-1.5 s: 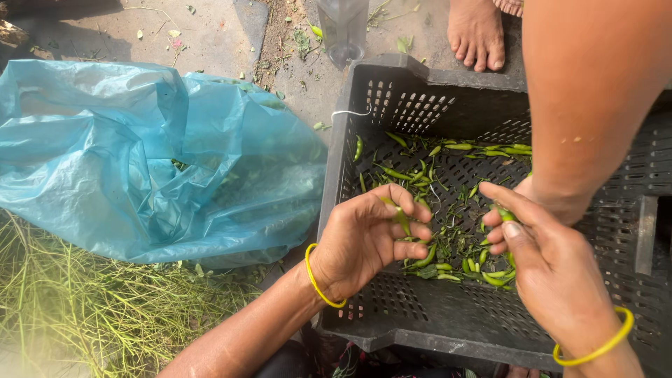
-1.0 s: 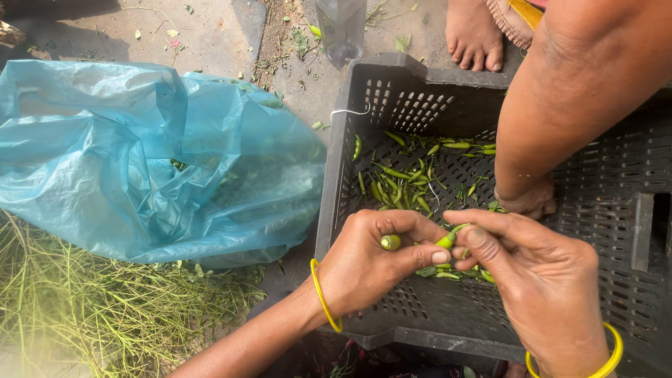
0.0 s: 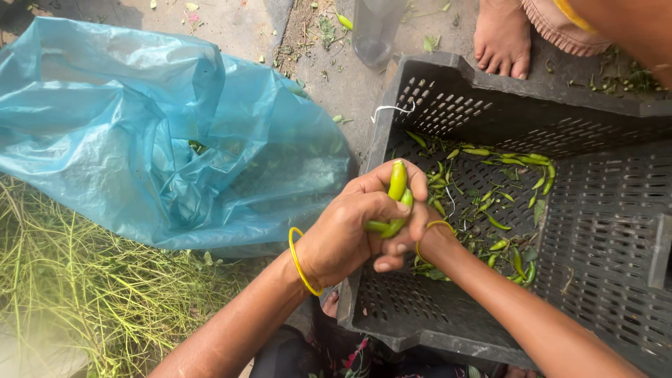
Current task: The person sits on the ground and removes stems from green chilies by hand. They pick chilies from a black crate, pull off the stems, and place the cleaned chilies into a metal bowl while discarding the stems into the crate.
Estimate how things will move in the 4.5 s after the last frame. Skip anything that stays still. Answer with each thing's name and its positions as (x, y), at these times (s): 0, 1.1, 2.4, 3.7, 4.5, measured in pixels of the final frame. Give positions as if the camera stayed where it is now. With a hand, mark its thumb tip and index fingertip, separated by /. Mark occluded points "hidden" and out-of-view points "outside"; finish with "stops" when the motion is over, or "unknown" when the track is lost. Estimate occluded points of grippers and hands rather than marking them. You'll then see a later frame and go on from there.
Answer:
bunch of green chilies: (395, 202) (406, 163) hidden (386, 175) (349, 168)
left hand: (406, 204)/(421, 193) (435, 144)/(451, 170) (455, 206)/(447, 176) (426, 182)/(428, 156) (366, 125)/(374, 147)
right hand: (376, 222)/(377, 217) (456, 226)/(465, 223) (464, 193)/(462, 183) (450, 187)/(435, 177) (413, 198)/(408, 186)

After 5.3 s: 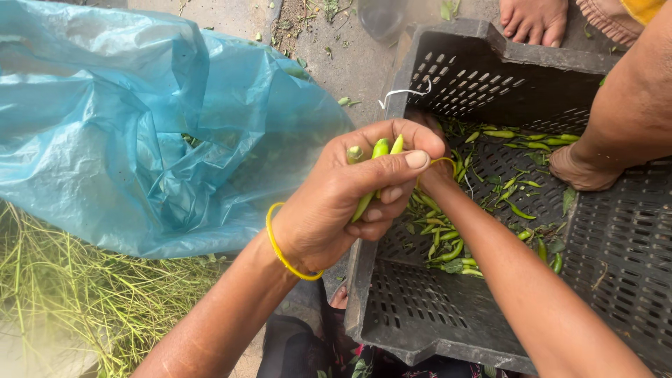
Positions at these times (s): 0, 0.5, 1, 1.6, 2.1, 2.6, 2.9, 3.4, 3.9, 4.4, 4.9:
bunch of green chilies: (373, 168) (383, 171) (451, 228) (382, 198) (413, 217) (430, 263) (368, 235) (400, 222) (481, 229) (406, 207) (391, 208)
left hand: (418, 158)/(429, 154) (432, 171)/(442, 153) (471, 221)/(450, 205) (426, 171)/(405, 203) (460, 234)/(458, 189) (422, 258)/(430, 241) (402, 225)/(393, 247) (442, 214)/(451, 223) (478, 239)/(489, 203) (432, 216)/(419, 216) (443, 218)/(421, 216)
right hand: (382, 137)/(391, 128) (426, 142)/(423, 134) (491, 199)/(486, 185) (374, 217)/(382, 191) (478, 219)/(472, 203) (465, 233)/(450, 234) (408, 232)/(399, 221) (401, 193)/(405, 194) (492, 204)/(497, 209) (430, 203)/(430, 192) (419, 215)/(424, 202)

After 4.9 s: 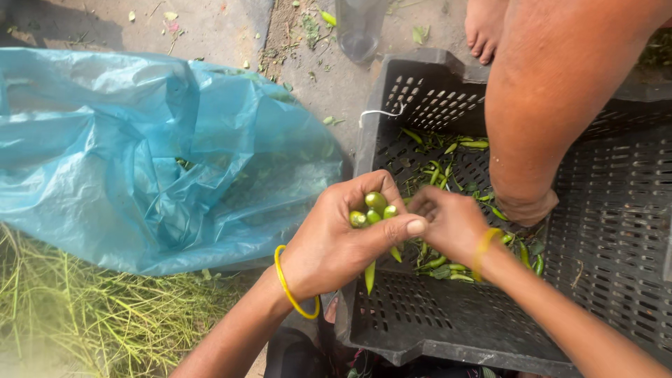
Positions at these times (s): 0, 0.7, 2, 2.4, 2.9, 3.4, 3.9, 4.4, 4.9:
bunch of green chilies: (374, 218) (405, 220) (390, 213) (365, 205) (376, 204) (367, 208) (276, 180) (358, 205) (400, 212)
plump light green chili: hidden hidden (416, 191) (383, 173) (416, 178) (383, 98) (351, 67) stops
left hand: (422, 224)/(402, 224) (430, 229)/(405, 226) (429, 194)/(433, 204) (406, 188)/(411, 191) (416, 195)/(420, 175) (415, 188)/(412, 202) (299, 150)/(295, 162) (411, 210)/(423, 187) (388, 221)/(385, 209)
right hand: (406, 224)/(411, 212) (430, 189)/(443, 184) (426, 270)/(427, 268) (401, 202)/(404, 207) (423, 213)/(420, 199) (445, 208)/(439, 199) (402, 237)/(384, 234) (450, 214)/(440, 194) (433, 203)/(415, 186)

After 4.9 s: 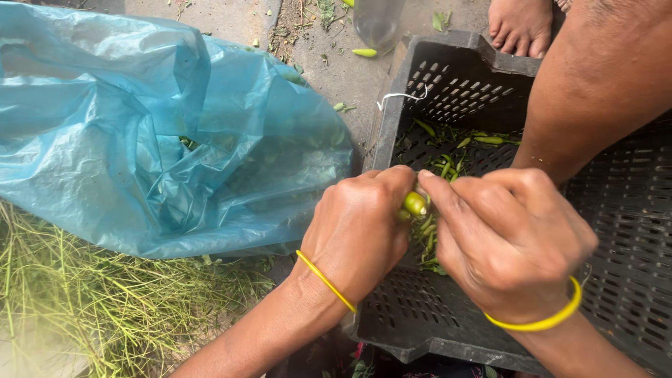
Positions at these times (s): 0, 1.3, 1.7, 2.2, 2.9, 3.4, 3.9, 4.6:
bunch of green chilies: (413, 206) (378, 204) (407, 226) (396, 227) hidden hidden hidden hidden
left hand: (400, 215)/(398, 201) (429, 202)/(438, 206) (455, 221)/(464, 209) (445, 219)/(445, 239) outside (471, 225)/(483, 214) (459, 226)/(465, 188) (467, 226)/(455, 230)
right hand: (451, 198)/(434, 179) (451, 208)/(446, 199) (455, 225)/(471, 205) (474, 287)/(467, 276) (444, 298)/(451, 271) (421, 224)/(414, 219) (469, 221)/(462, 204) (479, 223)/(472, 202)

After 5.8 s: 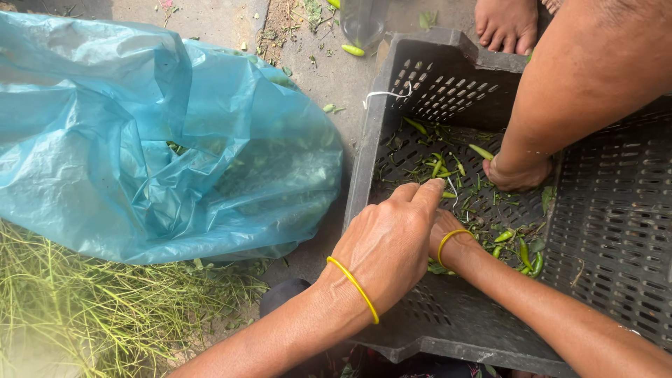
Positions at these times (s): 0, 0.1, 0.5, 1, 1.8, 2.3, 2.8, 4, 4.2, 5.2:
handful of small green chilies: hidden hidden hidden hidden (475, 187) (449, 183) hidden hidden hidden hidden
left hand: (415, 234)/(430, 182) (418, 233)/(431, 184) (418, 226)/(432, 180) (433, 223)/(433, 184) (449, 201)/(434, 210) (428, 205)/(435, 144) (432, 218)/(440, 163) (445, 199)/(465, 179) (448, 192)/(461, 151) (434, 216)/(433, 202)
right hand: (404, 235)/(411, 232) (402, 238)/(408, 235) (426, 210)/(423, 197) (400, 251)/(393, 238) (464, 173)/(454, 172) (441, 191)/(434, 195) (411, 226)/(418, 206) (388, 219)/(371, 206) (438, 185)/(424, 184) (460, 175)/(453, 197)

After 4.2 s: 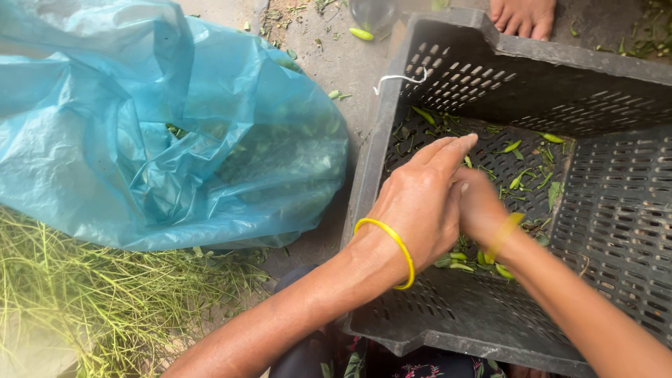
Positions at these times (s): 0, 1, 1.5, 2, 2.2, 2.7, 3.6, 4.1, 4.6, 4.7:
handful of small green chilies: hidden hidden (492, 206) hidden hidden hidden (497, 220) (489, 206) (521, 193) (505, 197)
small green chili: hidden hidden hidden hidden hidden hidden (463, 242) (467, 204) (470, 200) (462, 195)
left hand: (457, 184)/(472, 142) (440, 209)/(440, 194) (436, 199)/(439, 169) (426, 211)/(438, 173) (427, 216)/(441, 178) (432, 217)/(451, 170) (474, 217)/(469, 218) (462, 197)/(465, 192) (464, 197)/(463, 182) (464, 201)/(463, 185)
right hand: (443, 177)/(428, 176) (469, 168)/(460, 190) (479, 183)/(470, 197) (445, 212)/(446, 209) (440, 218)/(446, 216) (444, 210)/(451, 207) (483, 221)/(469, 231) (462, 213)/(456, 202) (483, 191)/(476, 197) (473, 195)/(480, 191)

